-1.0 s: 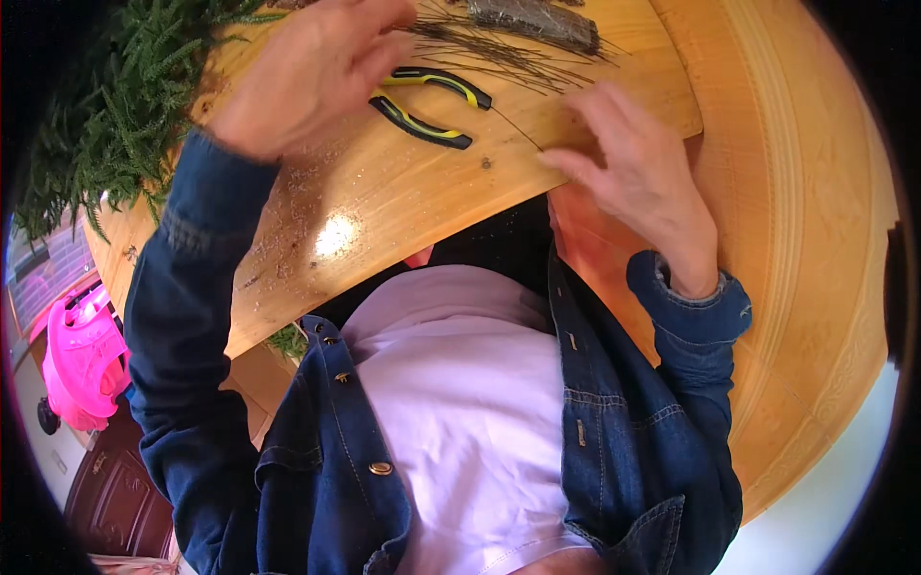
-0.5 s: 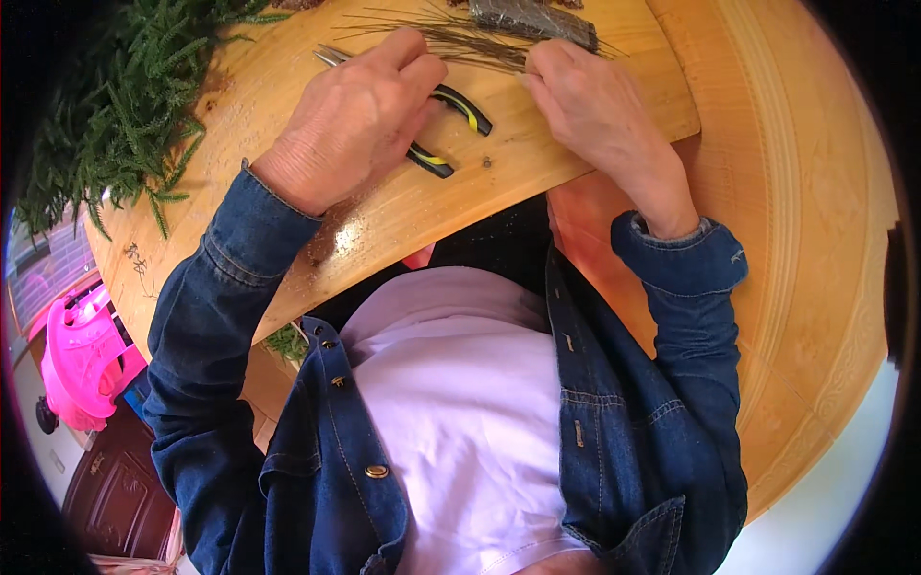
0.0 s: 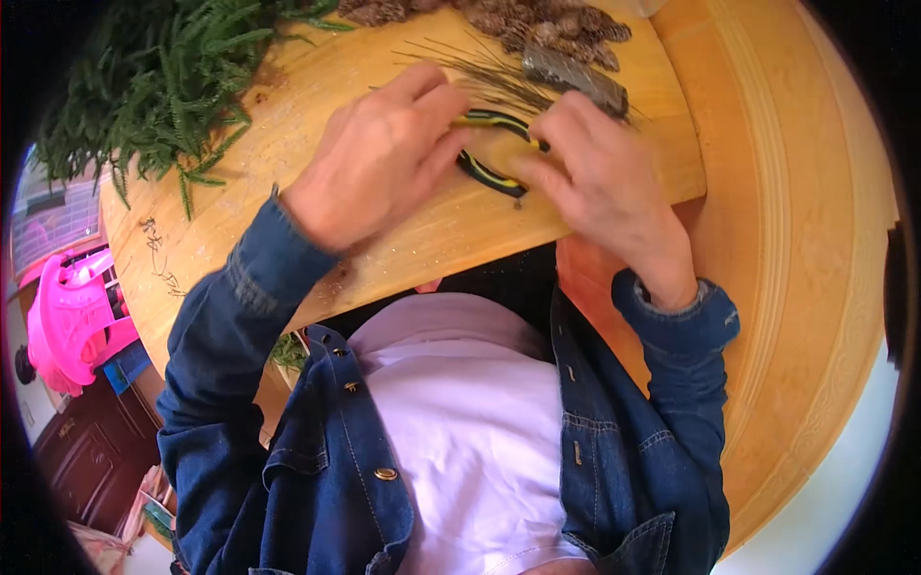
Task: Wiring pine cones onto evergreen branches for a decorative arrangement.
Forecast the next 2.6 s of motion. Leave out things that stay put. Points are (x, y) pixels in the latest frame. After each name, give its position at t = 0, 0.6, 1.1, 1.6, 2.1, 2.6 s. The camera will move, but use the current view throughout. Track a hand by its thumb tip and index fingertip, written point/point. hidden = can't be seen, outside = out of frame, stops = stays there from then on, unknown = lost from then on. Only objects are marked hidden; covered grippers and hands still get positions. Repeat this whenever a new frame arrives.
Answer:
bundle of thin dark wires: (499, 82) (499, 82) (503, 79) (507, 79) (515, 87) (528, 90)
left hand: (460, 139)/(457, 118) (415, 201)/(406, 189) (414, 210)/(405, 199) (431, 202)/(421, 194) (429, 112)/(421, 106) (486, 48)/(470, 25)
right hand: (533, 157)/(551, 138) (542, 149)/(559, 130) (570, 110)/(574, 108) (568, 102)/(572, 101) (563, 86)/(578, 91) (566, 89)/(573, 84)

